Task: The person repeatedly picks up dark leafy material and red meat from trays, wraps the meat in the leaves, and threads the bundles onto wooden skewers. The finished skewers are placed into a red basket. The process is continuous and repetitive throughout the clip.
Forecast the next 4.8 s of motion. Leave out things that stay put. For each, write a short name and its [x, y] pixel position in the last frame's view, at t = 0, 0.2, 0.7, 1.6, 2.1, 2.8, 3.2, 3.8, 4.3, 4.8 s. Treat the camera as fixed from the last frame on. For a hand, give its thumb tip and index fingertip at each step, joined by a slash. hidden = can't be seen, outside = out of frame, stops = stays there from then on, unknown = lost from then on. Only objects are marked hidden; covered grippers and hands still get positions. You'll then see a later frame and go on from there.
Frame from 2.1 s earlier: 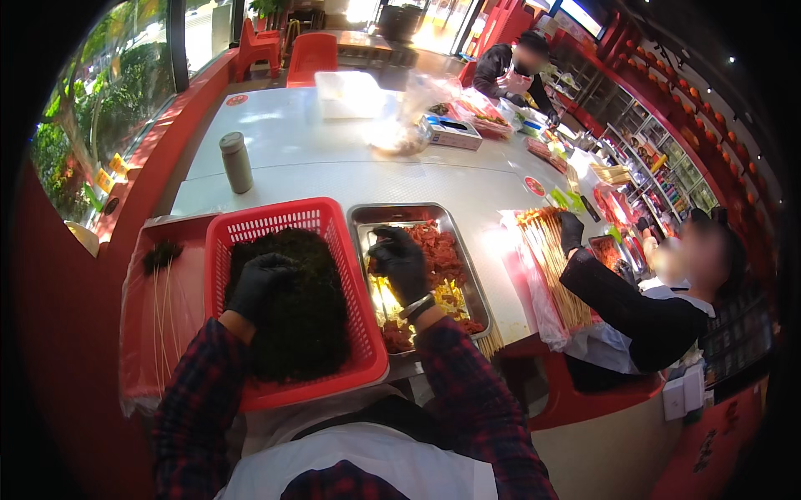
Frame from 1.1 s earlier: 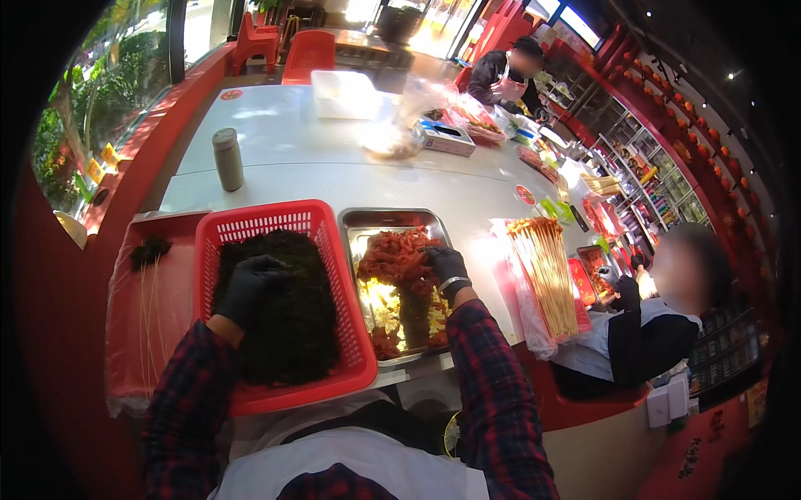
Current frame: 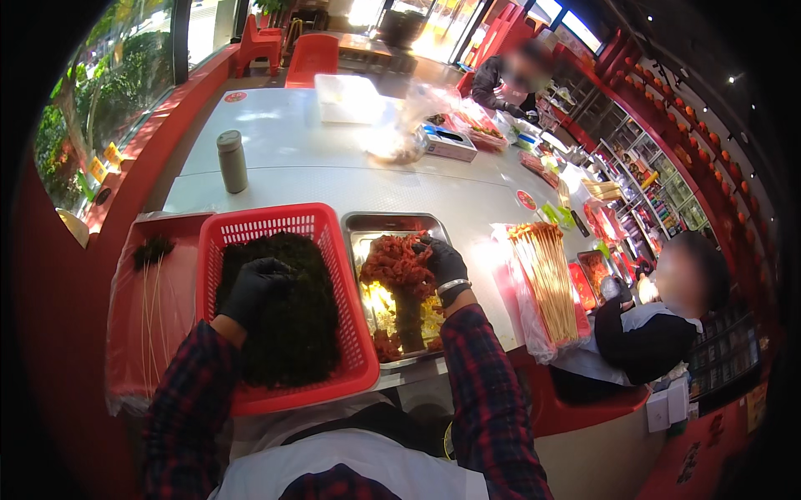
bunch of dark green leaves: [284, 274] [281, 271] [282, 273] [287, 271] [300, 267] [300, 266] [302, 266] [286, 271] [278, 268] [275, 269]
piece of red meat: hidden [417, 251] [421, 253] [291, 274] [299, 265] [302, 267] [294, 271] [283, 276] [280, 269] [275, 268]
left hand: [290, 279]/[290, 273] [289, 277]/[289, 271] [288, 277]/[289, 272] [279, 266]/[290, 254] [296, 272]/[302, 261] [287, 275]/[293, 263] [298, 288]/[302, 276] [286, 284]/[292, 262] [280, 279]/[285, 268] [275, 276]/[279, 267]
right hand: [425, 250]/[420, 238] [419, 254]/[412, 247] [418, 256]/[416, 249] [302, 280]/[288, 265] [307, 274]/[313, 238] [307, 273]/[301, 268] [314, 273]/[309, 267] [293, 278]/[288, 255] [489, 310]/[492, 302] [511, 341]/[513, 339]

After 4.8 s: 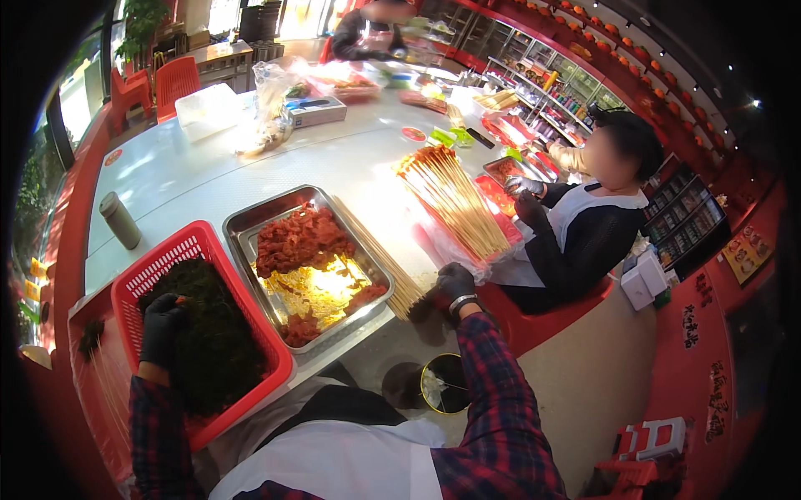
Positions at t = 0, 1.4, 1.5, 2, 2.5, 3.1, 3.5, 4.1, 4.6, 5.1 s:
wooden skewer: hidden [286, 188] [248, 254] [303, 304] [309, 313] [312, 319] [309, 309] [301, 312] [308, 314] [219, 329]
bunch of dark green leaves: [182, 301] [185, 293] [182, 295] [186, 297] [190, 299] [191, 287] [190, 293] hidden hidden [122, 298]
piece of red meat: [182, 300] [189, 291] [186, 293] [191, 297] [195, 300] [195, 287] [194, 294] hidden hidden [133, 297]
left hand: [184, 307]/[184, 298] [189, 297]/[190, 289] [186, 296]/[187, 288] [180, 294]/[186, 287] [185, 298]/[191, 292] [187, 292]/[189, 284] [180, 297]/[187, 287] [180, 314]/[178, 296] [163, 306]/[169, 294] [124, 295]/[129, 292]
right hand: [440, 275]/[441, 273] [244, 287]/[237, 279] [212, 294]/[206, 287] [211, 299]/[200, 291] [212, 305]/[201, 298] [215, 297]/[207, 287] [214, 300]/[207, 290] [199, 302]/[192, 298] [198, 303]/[192, 292] [209, 313]/[199, 277]

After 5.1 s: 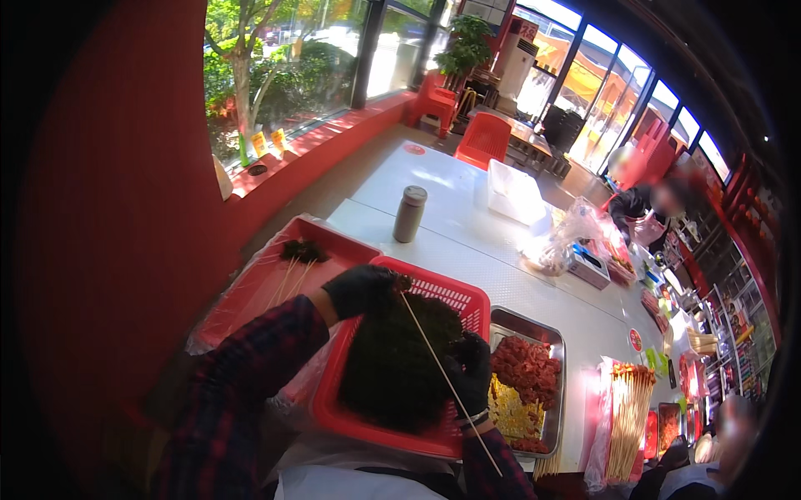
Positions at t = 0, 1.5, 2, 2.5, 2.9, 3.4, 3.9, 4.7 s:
wooden skewer: [449, 381] hidden hidden [297, 318] stops
bunch of dark green leaves: [398, 282] hidden hidden [328, 263] stops
bunch of dark green leaves: hidden [450, 287] [461, 326] [455, 334] [449, 332] [442, 331] [434, 329] [445, 344]
left hand: [393, 277]/[398, 279] [450, 279]/[455, 277] [468, 306]/[471, 307] [441, 334]/[444, 328] [424, 347]/[428, 346] [413, 331]/[410, 333] [426, 328]/[435, 325] [430, 345]/[437, 338]
right hand: [446, 361]/[465, 333] [469, 346]/[480, 333] [478, 342]/[477, 329] [459, 351]/[465, 340] [441, 341]/[447, 331] [436, 341]/[431, 337] [439, 353]/[440, 340] [454, 353]/[456, 340]

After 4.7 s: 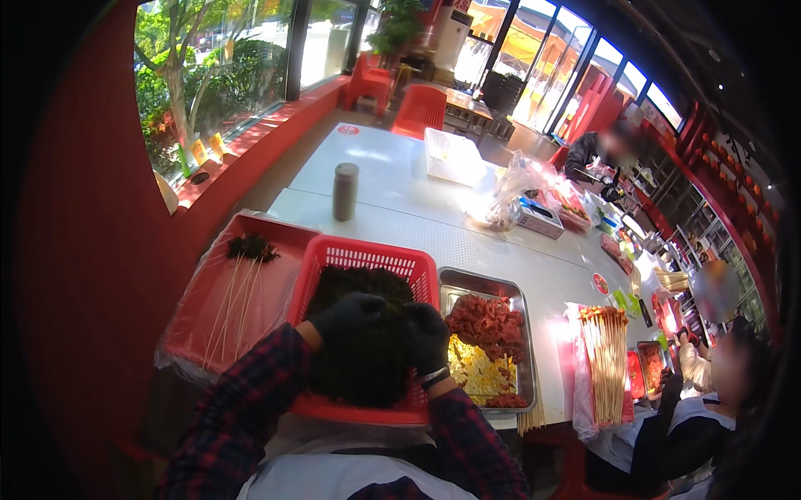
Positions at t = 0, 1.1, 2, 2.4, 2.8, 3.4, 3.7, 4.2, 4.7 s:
bunch of dark green leaves: [394, 312] [401, 309] [394, 311] [398, 315] [414, 309] [406, 312] [394, 307] [380, 297] [377, 299]
left hand: [380, 316]/[386, 309] [383, 308]/[386, 303] [389, 317]/[395, 315] [394, 318]/[398, 305] [409, 333]/[421, 308] [398, 315]/[403, 305] [384, 309]/[389, 306] [380, 302]/[385, 295] [378, 302]/[381, 298]
right hand: [405, 320]/[405, 307] [413, 324]/[409, 318] [402, 328]/[401, 309] [406, 325]/[407, 314] [415, 321]/[413, 311] [410, 322]/[409, 315] [397, 315]/[394, 304] [498, 334]/[497, 327] [462, 353]/[466, 348]

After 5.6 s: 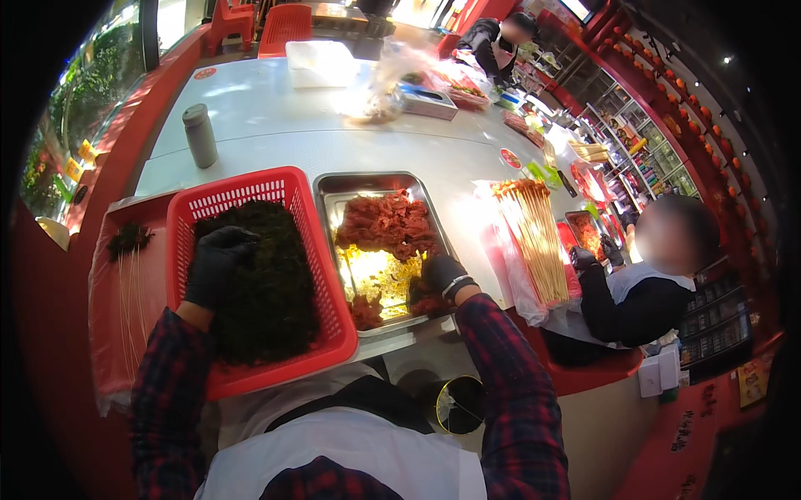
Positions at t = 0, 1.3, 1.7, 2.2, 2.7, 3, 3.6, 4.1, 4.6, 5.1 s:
right hand: [424, 282]/[430, 278] [428, 250]/[433, 245] [435, 247]/[436, 241] [430, 247]/[429, 243] [437, 251]/[431, 242] [396, 283]/[392, 278] [428, 256]/[428, 254] [412, 243]/[413, 242] [424, 234]/[420, 232] [427, 244]/[420, 234]

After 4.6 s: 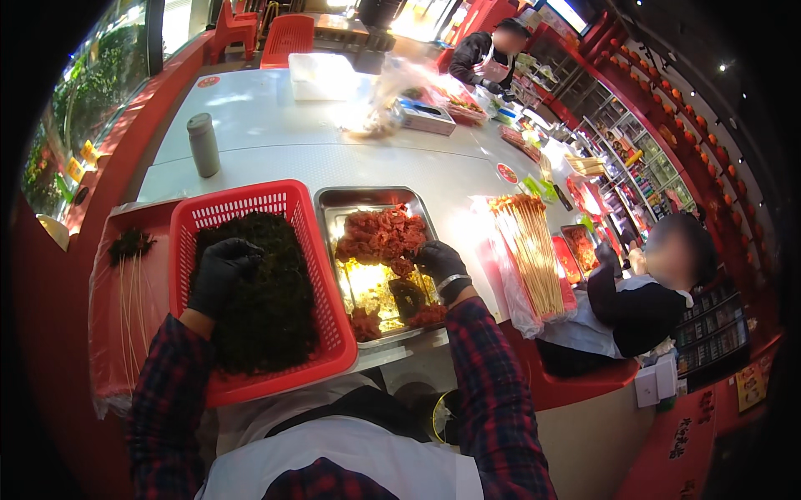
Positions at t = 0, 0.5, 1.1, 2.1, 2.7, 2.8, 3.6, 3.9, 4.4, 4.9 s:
bunch of dark green leaves: [255, 252] [254, 253] [259, 251] [259, 251] [258, 252] [260, 250] [267, 244] [273, 243] [270, 240] [282, 248]
piece of red meat: hidden hidden hidden [415, 266] [403, 268] [403, 268] [270, 248] [273, 245] [278, 243] hidden
left hand: [254, 258]/[257, 251] [254, 258]/[257, 252] [257, 257]/[261, 252] [255, 257]/[258, 251] [254, 257]/[257, 250] [255, 256]/[258, 249] [257, 237]/[267, 232] [267, 246]/[274, 235] [253, 242]/[259, 230] [263, 252]/[268, 242]
right hand: [423, 249]/[419, 246] [426, 258]/[419, 249] [444, 288]/[434, 284] [417, 266]/[414, 256] [413, 254]/[410, 246] [409, 253]/[406, 244] [278, 256]/[271, 241] [280, 253]/[277, 227] [276, 256]/[278, 230] [289, 256]/[281, 249]

